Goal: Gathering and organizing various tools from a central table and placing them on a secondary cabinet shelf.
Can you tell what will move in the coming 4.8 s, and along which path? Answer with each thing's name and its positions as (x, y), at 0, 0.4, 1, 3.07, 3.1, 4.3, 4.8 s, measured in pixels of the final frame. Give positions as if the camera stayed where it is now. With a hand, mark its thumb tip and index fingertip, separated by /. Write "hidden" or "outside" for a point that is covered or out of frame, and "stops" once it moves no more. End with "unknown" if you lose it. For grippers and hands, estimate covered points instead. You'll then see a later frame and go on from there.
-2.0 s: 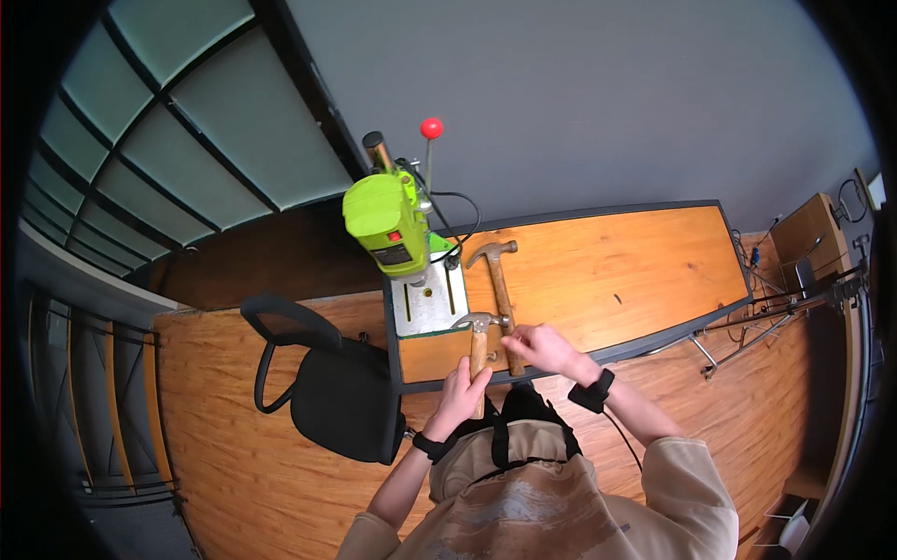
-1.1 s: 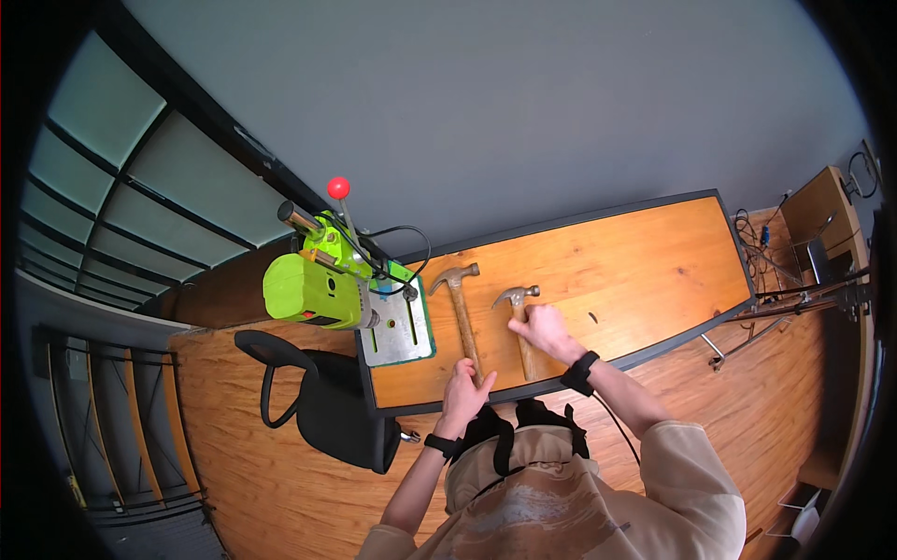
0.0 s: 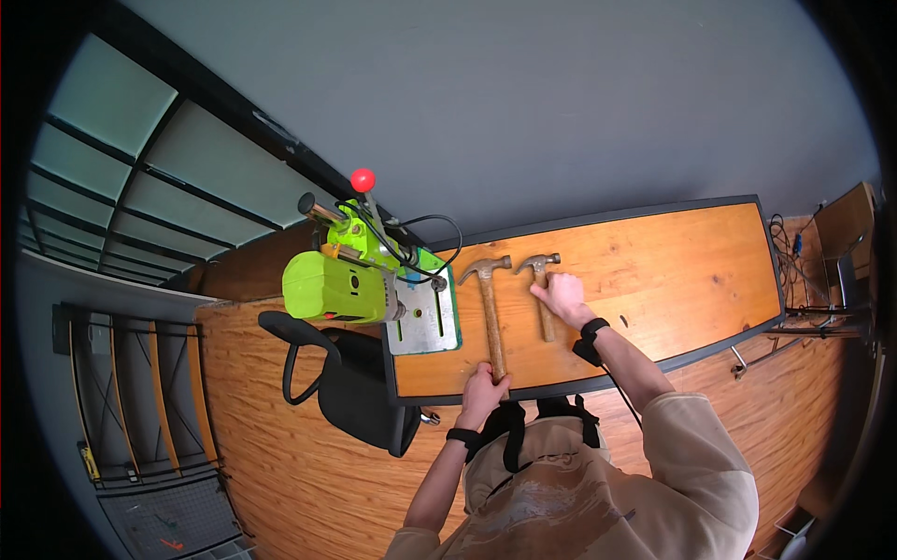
short wooden-handled claw hammer: (544, 294) (545, 294) (542, 292) (549, 313) stops
left hand: (510, 376)/(493, 375) (507, 377)/(490, 375) (450, 406)/(444, 411) (475, 440)/(471, 438) (484, 442)/(479, 440) outside outside
right hand: (531, 287)/(551, 289) (533, 286)/(552, 288) (531, 285)/(553, 288) (533, 555)/(532, 553) (531, 558)/(530, 556) outside outside

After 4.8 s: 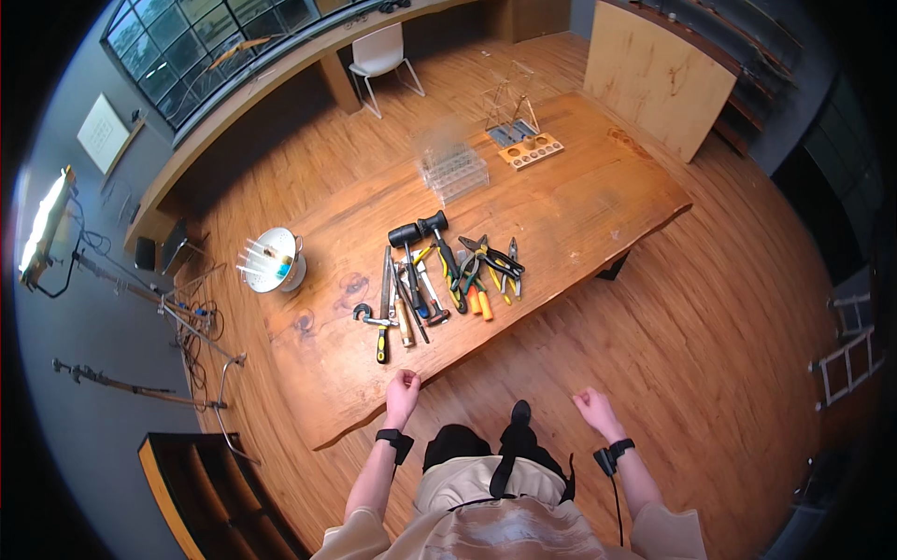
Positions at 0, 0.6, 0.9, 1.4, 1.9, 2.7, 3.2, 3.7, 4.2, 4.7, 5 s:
black rubber mallet with cylindrical head: (411, 262) (411, 262) (410, 260) (408, 256) (400, 250) (385, 476) (411, 551) outside outside (210, 556) (194, 551)
black mallet with flared studded head: (444, 252) (444, 252) (444, 252) (444, 251) (436, 237) (380, 377) (323, 472) (272, 499) (232, 498) (194, 508) (180, 506)
left hand: (417, 376)/(414, 376) (425, 306)/(414, 306) (429, 300)/(412, 296) (426, 283)/(417, 294) (424, 285)/(423, 296) (429, 474)/(433, 478) (450, 536)/(453, 539) (381, 556)/(384, 558) outside (227, 559)/outside (206, 553)/(211, 555)
right hand: (576, 397)/(581, 397) (517, 290)/(524, 286) (466, 272)/(475, 263) (448, 275)/(459, 266) (443, 264)/(451, 255) (412, 387)/(409, 372) (348, 473)/(344, 464) (292, 500)/(294, 490) (245, 501)/(247, 492) (205, 512)/(206, 505) (190, 508)/(190, 503)

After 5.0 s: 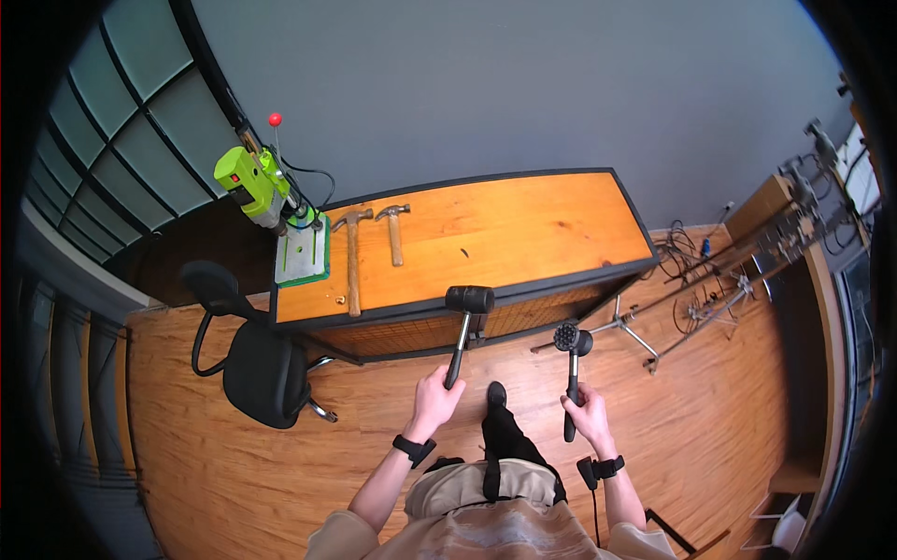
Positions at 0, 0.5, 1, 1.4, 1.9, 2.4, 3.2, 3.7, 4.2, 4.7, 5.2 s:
black rubber mallet with cylindrical head: (462, 335) (445, 246) (436, 234) (431, 232) (431, 233) (431, 236) stops
black mallet with flared studded head: (573, 378) (575, 290) (569, 275) (576, 278) (578, 283) (569, 283) (505, 243) (482, 233) stops
left hand: (461, 379)/(452, 380) (452, 287)/(444, 292) (446, 272)/(440, 276) (443, 267)/(437, 271) (442, 267)/(435, 270) (443, 271)/(433, 277) (443, 274)/(427, 275) (399, 351)/(392, 356) (386, 431)/(381, 437) (379, 405)/(377, 409) (381, 382)/(378, 386)
right hand: (563, 399)/(568, 393) (571, 315)/(578, 316) (566, 301)/(576, 302) (573, 303)/(581, 303) (575, 306)/(582, 305) (566, 306)/(574, 307) (506, 268)/(515, 256) (480, 255)/(490, 245) (477, 257)/(488, 245) (476, 255)/(489, 243) (535, 310)/(544, 313)

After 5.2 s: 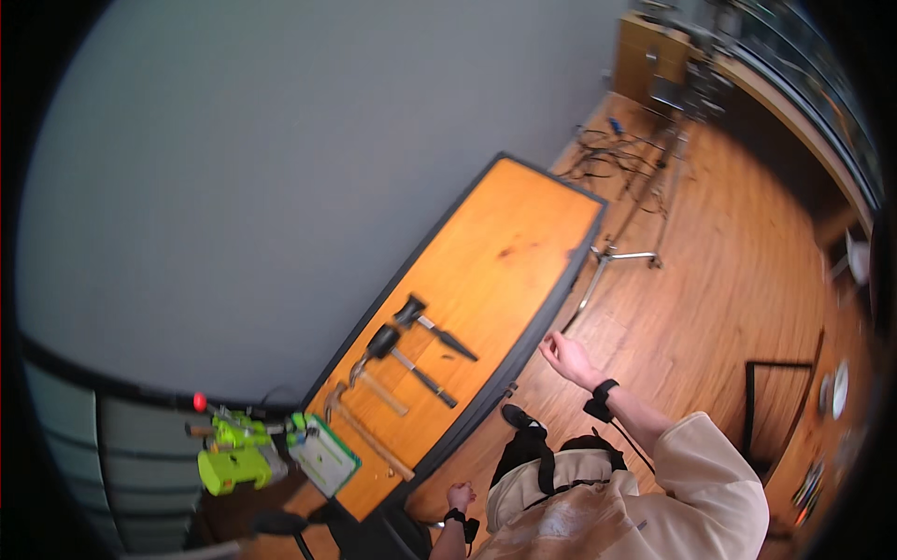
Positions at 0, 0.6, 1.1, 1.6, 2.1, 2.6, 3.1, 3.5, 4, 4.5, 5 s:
left hand: (469, 482)/(469, 485) (549, 422)/(543, 423) (677, 444)/(673, 441) (749, 481)/(748, 479) (766, 498)/(764, 496) (787, 518)/(786, 514) stops
right hand: (542, 347)/(550, 340) (679, 483)/(676, 486) (677, 552)/(671, 555) outside outside unknown

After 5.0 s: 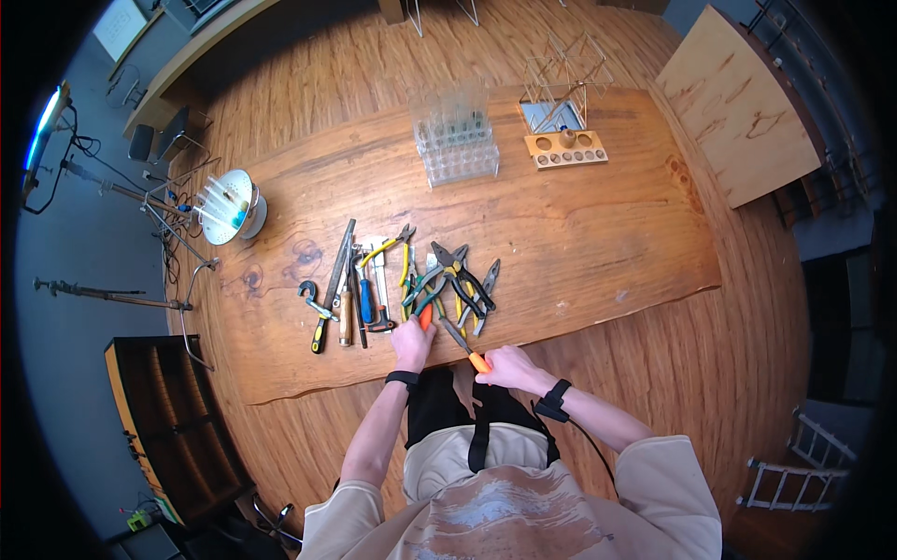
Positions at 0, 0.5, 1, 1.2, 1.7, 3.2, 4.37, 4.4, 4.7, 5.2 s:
narrow chisel with light orange handle: (472, 356) (508, 358) (518, 315) (508, 292) (461, 270) (464, 267) (282, 426) (274, 429) (237, 435) (182, 417)
wide chisel with dark orange handle: (428, 308) (427, 308) (427, 308) (425, 308) (427, 309) (408, 386) (291, 498) (289, 503) (271, 515) (207, 494)
left hand: (432, 327)/(418, 325) (434, 326)/(420, 326) (430, 327)/(417, 323) (430, 329)/(415, 323) (435, 332)/(417, 326) (420, 403)/(409, 402) (311, 492)/(312, 491) (309, 496)/(311, 496) (288, 506)/(289, 507) (222, 489)/(222, 490)
right hand: (480, 379)/(493, 368) (525, 378)/(533, 373) (522, 340)/(521, 339) (509, 315)/(519, 308) (454, 302)/(475, 282) (458, 290)/(480, 277) (293, 433)/(290, 417) (286, 437)/(281, 421) (244, 440)/(239, 425) (183, 420)/(186, 413)

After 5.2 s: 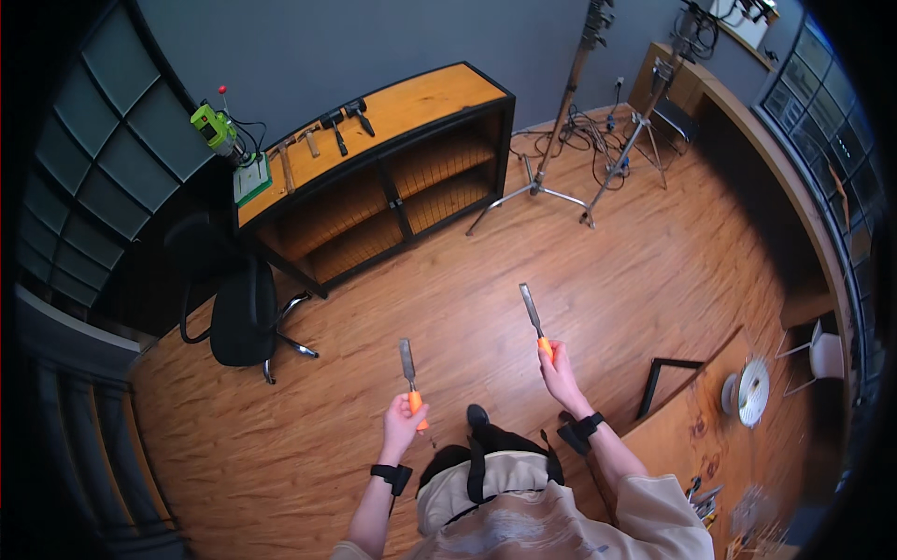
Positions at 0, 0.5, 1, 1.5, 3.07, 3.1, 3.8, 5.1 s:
narrow chisel with light orange handle: (541, 339) (491, 218) (433, 138) (407, 131) (392, 123) stops
wide chisel with dark orange handle: (413, 392) (381, 270) (355, 212) (336, 212) (345, 147) (347, 145) (402, 122) (418, 127)
left hand: (426, 406)/(419, 400) (389, 278)/(385, 274) (361, 217)/(358, 215) (343, 215)/(339, 215) (353, 150)/(345, 148) (355, 148)/(346, 145) (352, 160)/(351, 161) (361, 284)/(359, 286)
right hand: (542, 348)/(547, 345) (488, 218)/(493, 228) (427, 139)/(439, 143) (404, 132)/(415, 130) (365, 126)/(375, 128) (357, 128)/(367, 132) (397, 122)/(407, 126) (413, 129)/(424, 128)

